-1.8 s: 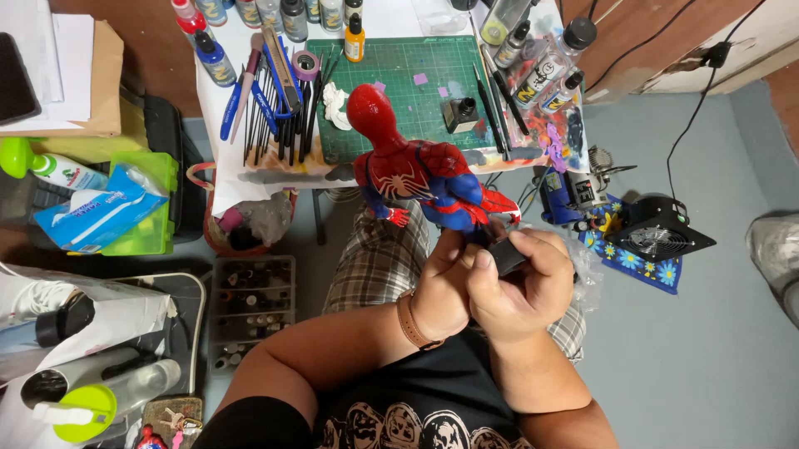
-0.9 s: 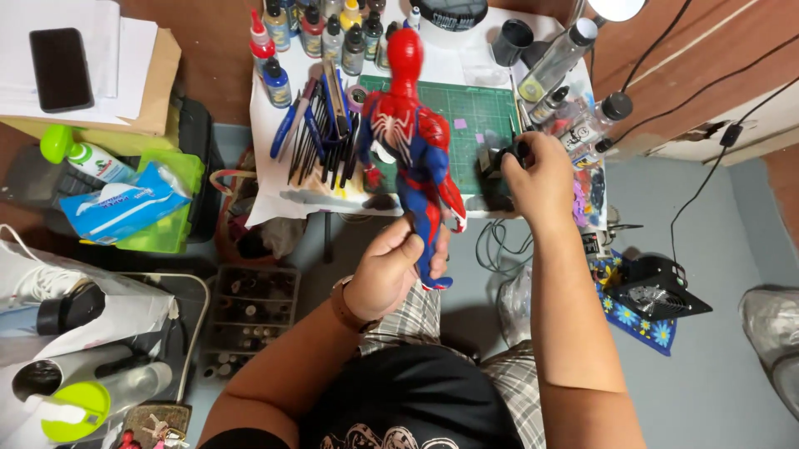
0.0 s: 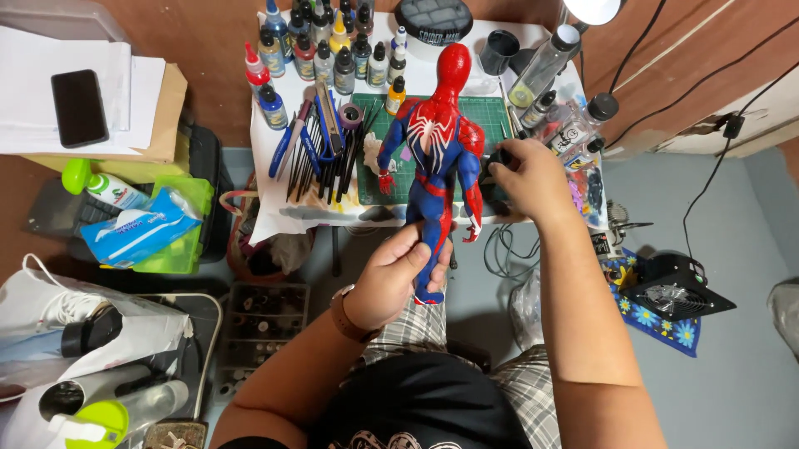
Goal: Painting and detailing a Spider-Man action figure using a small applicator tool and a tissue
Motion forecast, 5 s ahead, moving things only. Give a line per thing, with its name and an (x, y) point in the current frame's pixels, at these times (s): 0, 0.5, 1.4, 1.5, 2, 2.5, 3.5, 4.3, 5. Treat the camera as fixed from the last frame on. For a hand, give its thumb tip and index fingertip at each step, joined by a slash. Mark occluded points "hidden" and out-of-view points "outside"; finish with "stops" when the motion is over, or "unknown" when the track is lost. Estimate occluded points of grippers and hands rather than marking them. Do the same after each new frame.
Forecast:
Spider-Man action figure: (433, 175) (449, 175) (501, 189) (502, 201) (508, 217) (509, 218) (510, 221) stops
black cap with applicator brush: (502, 158) (516, 157) (574, 309) (572, 312) (562, 314) stops
left hand: (427, 245)/(445, 245) (437, 243)/(454, 242) (510, 268)/(527, 253) (510, 272)/(527, 255) (513, 283)/(530, 265) (516, 284)/(530, 276) (514, 287)/(533, 267) (521, 283)/(535, 286) (518, 280)/(534, 279)
right hand: (493, 166)/(499, 148) (494, 161)/(503, 148) (541, 301)/(583, 290) (541, 304)/(586, 296) (536, 309)/(581, 301) (534, 303)/(582, 297) (536, 308)/(584, 301) (539, 305)/(581, 296) (538, 302)/(582, 293)

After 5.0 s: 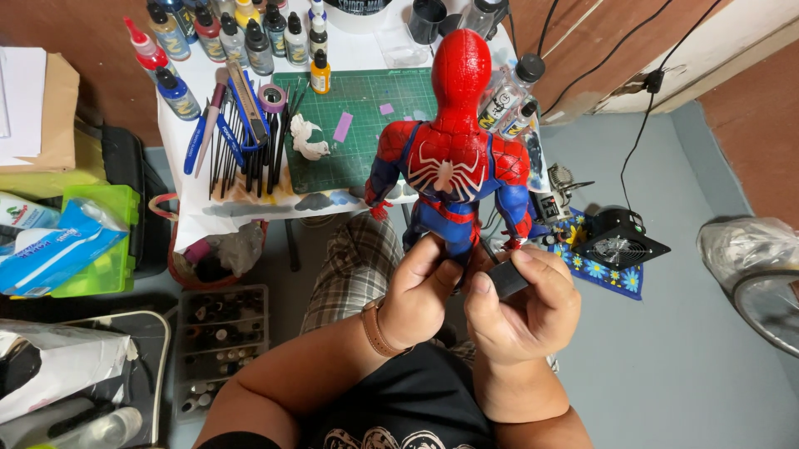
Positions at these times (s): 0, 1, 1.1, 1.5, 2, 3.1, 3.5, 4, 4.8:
left hand: (459, 254)/(475, 251) (465, 256)/(479, 257) (464, 258)/(477, 257) (462, 257)/(476, 255) (465, 259)/(480, 254) (464, 250)/(479, 238) (466, 252)/(482, 234) (467, 250)/(484, 236) (471, 253)/(487, 242)

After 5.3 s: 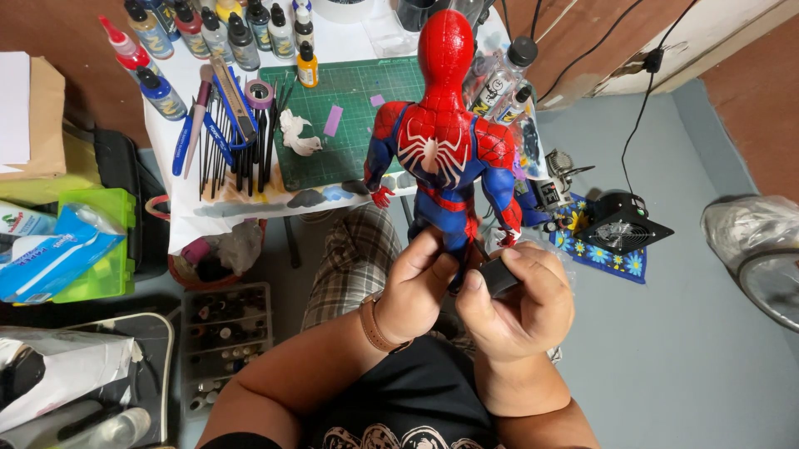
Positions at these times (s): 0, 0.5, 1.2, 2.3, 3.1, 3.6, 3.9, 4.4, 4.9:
Spider-Man action figure: (444, 182) (444, 183) (445, 182) (384, 141) (332, 113) (344, 116) (356, 115) (398, 143) (403, 150)
black cap with applicator brush: (497, 276) (496, 276) (497, 275) (545, 202) (428, 123) (452, 111) (497, 209) (466, 263) (467, 263)
left hand: (460, 246)/(476, 232) (462, 248)/(477, 235) (462, 248)/(478, 234) (404, 221)/(431, 196) (342, 180)/(371, 178) (355, 192)/(386, 178) (375, 198)/(410, 174) (415, 230)/(435, 208) (423, 234)/(437, 202)
right hand: (471, 273)/(510, 257) (472, 276)/(510, 261) (472, 273)/(511, 257) (529, 206)/(558, 187) (418, 130)/(420, 113) (441, 118)/(447, 96) (479, 224)/(495, 186) (439, 264)/(478, 241) (440, 261)/(480, 242)

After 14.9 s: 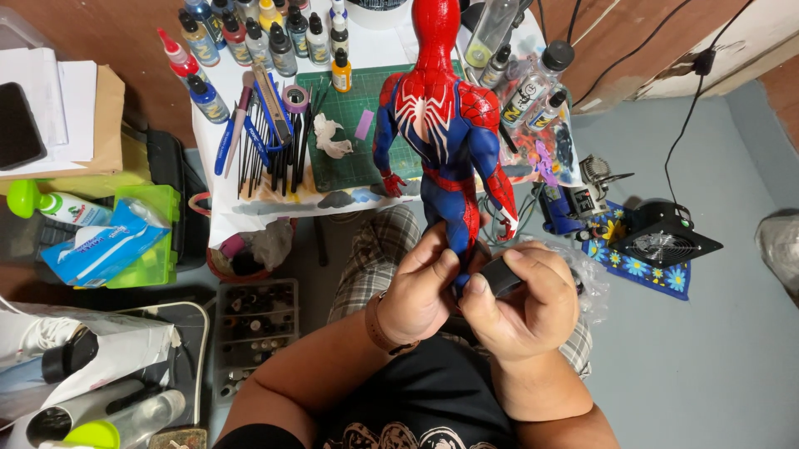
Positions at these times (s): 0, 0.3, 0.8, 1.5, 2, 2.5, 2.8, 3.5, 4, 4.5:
Spider-Man action figure: (446, 158) (446, 159) (446, 162) (449, 161) (406, 146) (388, 116) (392, 120) (398, 125) (411, 134) (404, 129)
black cap with applicator brush: (498, 274) (502, 275) (507, 322) (515, 324) (541, 227) (480, 174) (498, 162) (465, 120) (463, 129) (491, 119)
left hand: (460, 247)/(475, 218) (458, 248)/(476, 217) (454, 256)/(479, 232) (456, 259)/(482, 231) (422, 232)/(458, 210) (395, 202)/(413, 208) (396, 199)/(419, 195) (383, 200)/(407, 200) (389, 208)/(409, 211) (390, 205)/(405, 212)
right hand: (472, 275)/(509, 257) (477, 275)/(513, 257) (487, 332)/(522, 310) (494, 332)/(531, 313) (524, 228)/(550, 211) (472, 176)/(490, 163) (493, 164)/(507, 149) (453, 130)/(455, 113) (444, 134)/(450, 126) (476, 130)/(487, 106)

